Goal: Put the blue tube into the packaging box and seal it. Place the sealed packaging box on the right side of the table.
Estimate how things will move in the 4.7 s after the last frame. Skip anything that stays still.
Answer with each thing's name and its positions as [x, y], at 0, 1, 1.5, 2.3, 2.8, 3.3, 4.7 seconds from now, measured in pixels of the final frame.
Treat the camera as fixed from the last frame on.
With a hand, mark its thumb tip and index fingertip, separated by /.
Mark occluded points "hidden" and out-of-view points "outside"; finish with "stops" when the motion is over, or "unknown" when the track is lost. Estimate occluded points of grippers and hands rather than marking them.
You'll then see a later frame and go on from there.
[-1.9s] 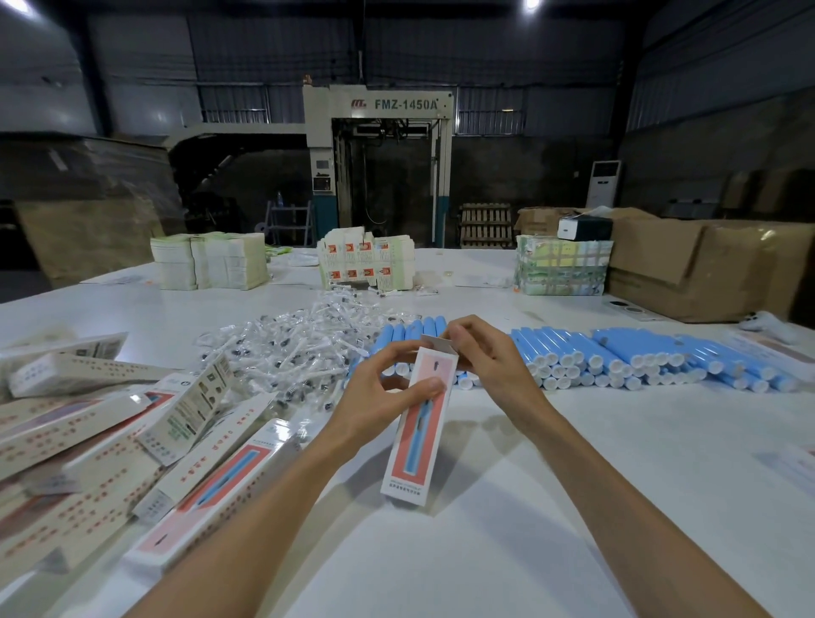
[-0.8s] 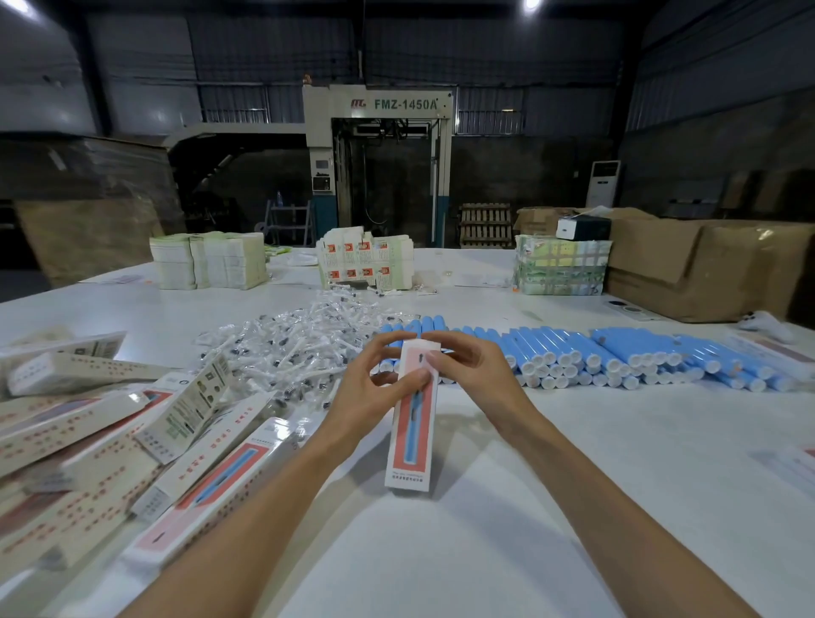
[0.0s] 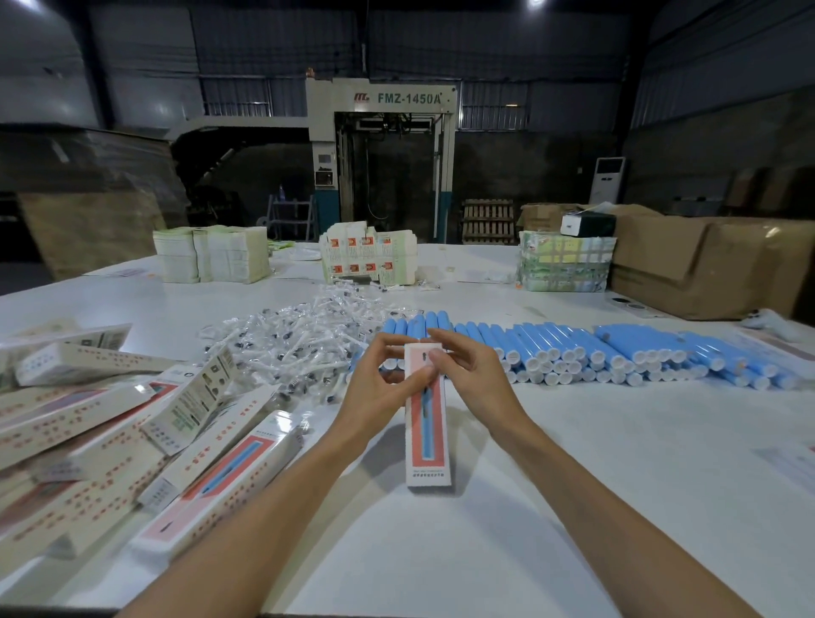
white and red packaging box: [427, 415] [586, 397] outside outside hidden hidden hidden
white and red packaging box: [222, 483] [222, 483] [222, 483] [222, 483] [222, 483] [200, 517] [366, 385]
left hand: [431, 361]/[411, 342] [466, 425]/[470, 399] [460, 429]/[478, 419] [459, 427]/[480, 425] [421, 406]/[425, 409] [314, 443]/[261, 411] [376, 349]/[383, 345]
right hand: [434, 348]/[427, 330] [569, 407]/[582, 368] outside [775, 366]/[776, 369] [436, 372]/[445, 396] [424, 389]/[437, 415] [443, 321]/[451, 328]

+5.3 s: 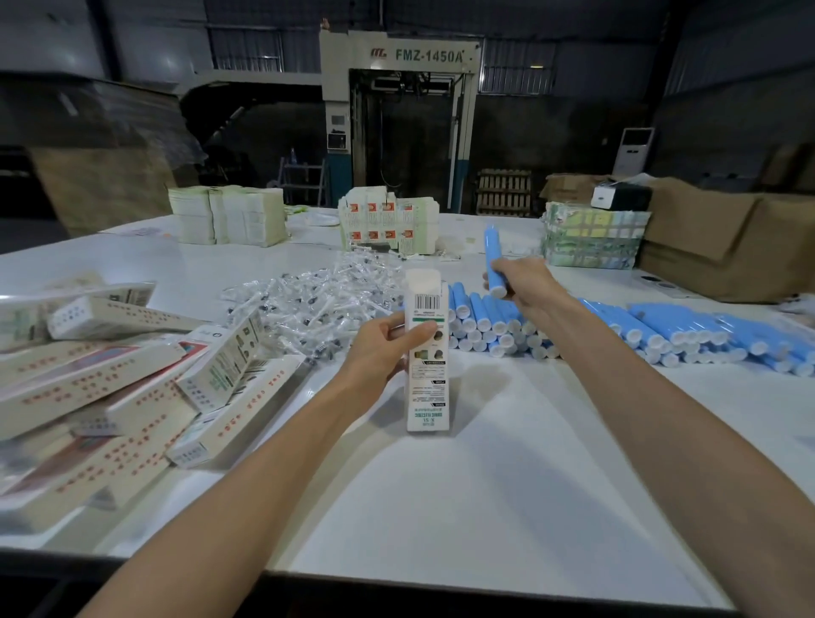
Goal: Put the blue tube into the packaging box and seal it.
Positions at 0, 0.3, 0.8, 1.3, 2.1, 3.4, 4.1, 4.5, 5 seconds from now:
white and red packaging box: [428, 357] [439, 369] [441, 373] [378, 352] [362, 328] [450, 369] [450, 365] [459, 374] [457, 376]
blue tube: [494, 261] [475, 235] [468, 269] hidden hidden hidden hidden hidden hidden
white brush head in clear wrapper: hidden hidden hidden hidden [386, 319] [455, 279] hidden hidden hidden
left hand: [435, 328]/[432, 314] [448, 336]/[450, 324] [452, 340]/[453, 328] [376, 312]/[376, 310] [347, 300]/[360, 297] [452, 334]/[450, 313] [454, 333]/[424, 285] [462, 338]/[441, 287] [459, 337]/[450, 297]
right hand: [495, 266]/[494, 278] [457, 248]/[505, 198] [459, 273]/[474, 244] [432, 311]/[425, 307] [382, 316]/[378, 318] [458, 281]/[463, 273] [463, 319]/[465, 285] [464, 328]/[456, 308] [467, 321]/[466, 309]

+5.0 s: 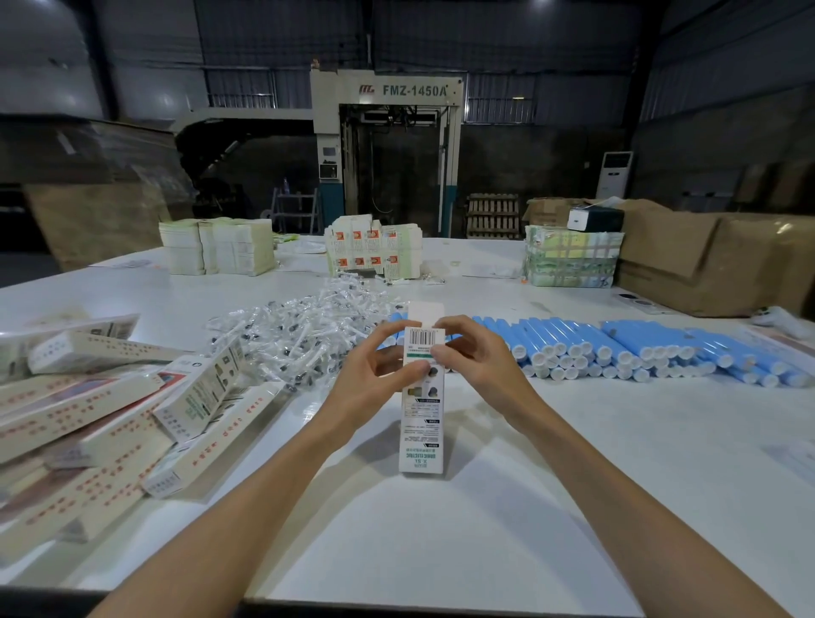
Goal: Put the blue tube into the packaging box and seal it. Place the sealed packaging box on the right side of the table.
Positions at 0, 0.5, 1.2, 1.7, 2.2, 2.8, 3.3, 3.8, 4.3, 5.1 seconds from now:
white and red packaging box: [423, 398] [426, 412] [424, 414] [426, 415] [424, 407] [422, 408] [422, 380] [588, 371] outside outside
left hand: [427, 359]/[418, 322] [434, 369]/[429, 334] [436, 370]/[424, 328] [440, 385]/[421, 324] [435, 370]/[420, 326] [433, 365]/[415, 332] [414, 349]/[386, 326] [448, 409]/[445, 360] [443, 411]/[459, 387] [442, 413]/[459, 403]
right hand: [434, 344]/[433, 332] [457, 331]/[454, 321] [445, 326]/[447, 333] [441, 338]/[446, 338] [445, 342]/[436, 332] [438, 343]/[430, 334] [435, 343]/[402, 357] [583, 359]/[577, 348] outside outside

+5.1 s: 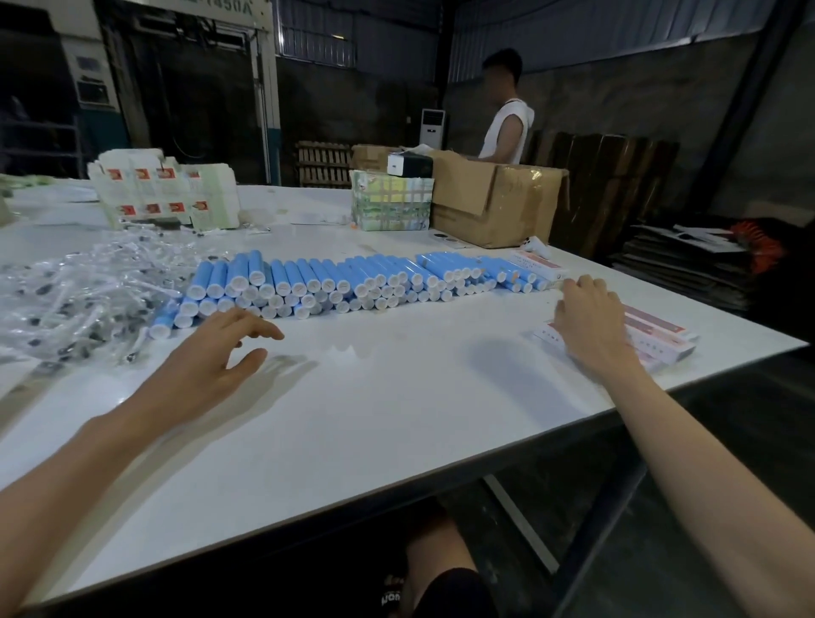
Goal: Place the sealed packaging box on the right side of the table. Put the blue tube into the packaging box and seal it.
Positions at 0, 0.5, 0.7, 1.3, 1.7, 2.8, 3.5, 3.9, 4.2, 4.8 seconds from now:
white and red packaging box: outside outside outside outside [53, 344] [166, 330] [133, 325] [157, 323] [174, 334] [169, 337]
blue tube: hidden hidden hidden hidden hidden [275, 268] [257, 268] [271, 225] [233, 217] [220, 249]
left hand: [262, 354]/[280, 341] [217, 348]/[228, 348] [191, 343]/[197, 346] outside [89, 311]/[74, 314] [192, 303]/[202, 308] [172, 288]/[176, 292] [194, 307]/[204, 297] [211, 311]/[216, 302] [214, 310]/[221, 301]
right hand: [567, 302]/[569, 292] [244, 302]/[259, 321] [227, 323]/[237, 337] [228, 330]/[239, 347] [222, 333]/[230, 350] [268, 262]/[272, 261] [256, 255]/[264, 259] [272, 224]/[270, 238] [231, 211]/[265, 189] [212, 262]/[208, 219]

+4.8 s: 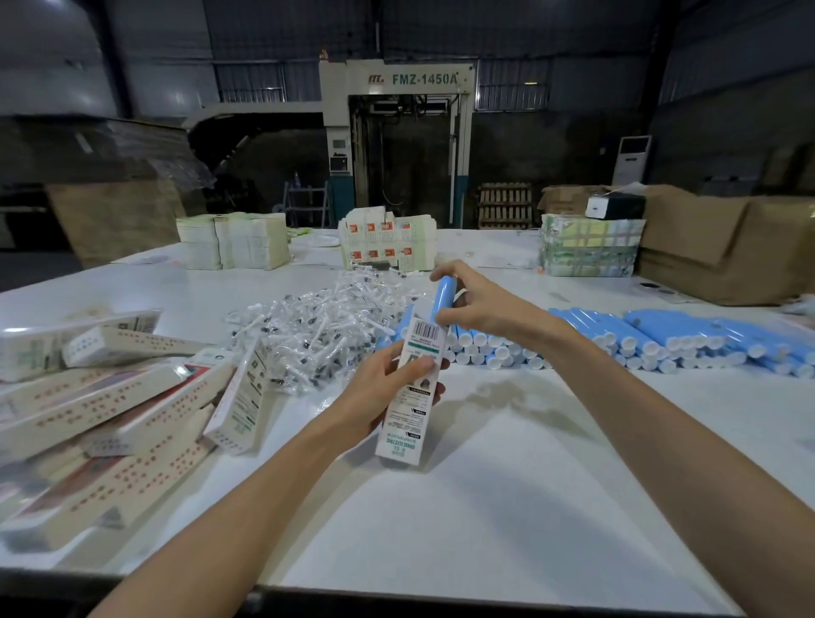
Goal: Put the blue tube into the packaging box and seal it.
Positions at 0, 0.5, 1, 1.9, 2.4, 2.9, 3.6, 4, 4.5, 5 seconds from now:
white and red packaging box: [411, 389] [374, 371] [363, 366] [414, 378] [414, 381] [415, 377] [422, 382] [430, 399] [432, 408] [432, 408]
white brush head in clear wrapper: hidden hidden hidden [436, 260] [420, 291] hidden hidden hidden hidden hidden
left hand: [433, 359]/[436, 350] [383, 343]/[380, 334] [367, 337]/[362, 327] [429, 357]/[426, 336] [431, 356]/[426, 337] [429, 355]/[424, 334] [436, 352]/[415, 305] [444, 367]/[432, 322] [450, 372]/[437, 327] [451, 371]/[428, 319]
right hand: [435, 315]/[435, 277] [422, 311]/[413, 307] [374, 330]/[380, 333] [431, 269]/[440, 227] [426, 300]/[427, 282] [448, 315]/[446, 293] [437, 339]/[432, 315] [468, 314]/[469, 313] [460, 317]/[455, 321] [456, 319]/[455, 321]

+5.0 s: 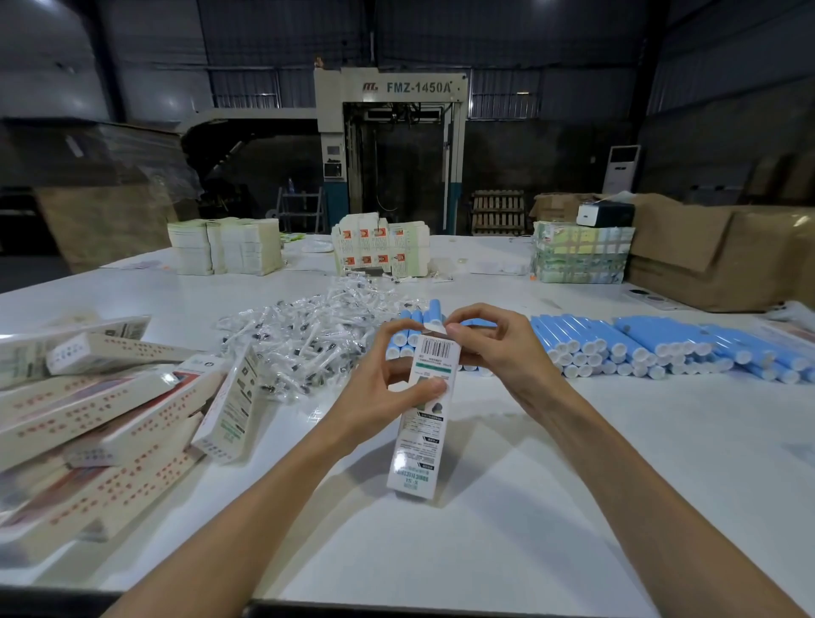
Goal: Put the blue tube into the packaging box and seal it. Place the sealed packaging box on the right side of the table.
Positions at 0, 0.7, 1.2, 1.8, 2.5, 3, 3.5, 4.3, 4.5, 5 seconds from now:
white and red packaging box: [424, 415] [425, 418] [430, 415] [434, 427] [417, 419] [408, 416] [424, 419] [429, 420] [440, 398] [513, 399]
left hand: [442, 378]/[420, 325] [445, 387]/[430, 328] [441, 380]/[416, 333] [439, 379]/[425, 339] [464, 408]/[442, 338] [444, 403]/[430, 333] [419, 342]/[424, 333] [417, 344]/[420, 337] [408, 338]/[410, 330] [437, 389]/[441, 360]
right hand: [448, 326]/[447, 328] [445, 340]/[442, 342] [431, 337]/[422, 334] [437, 340]/[431, 342] [444, 340]/[442, 345] [437, 344]/[435, 343] [439, 339]/[432, 336] [436, 340]/[431, 340] [441, 333]/[420, 343] [494, 357]/[499, 340]

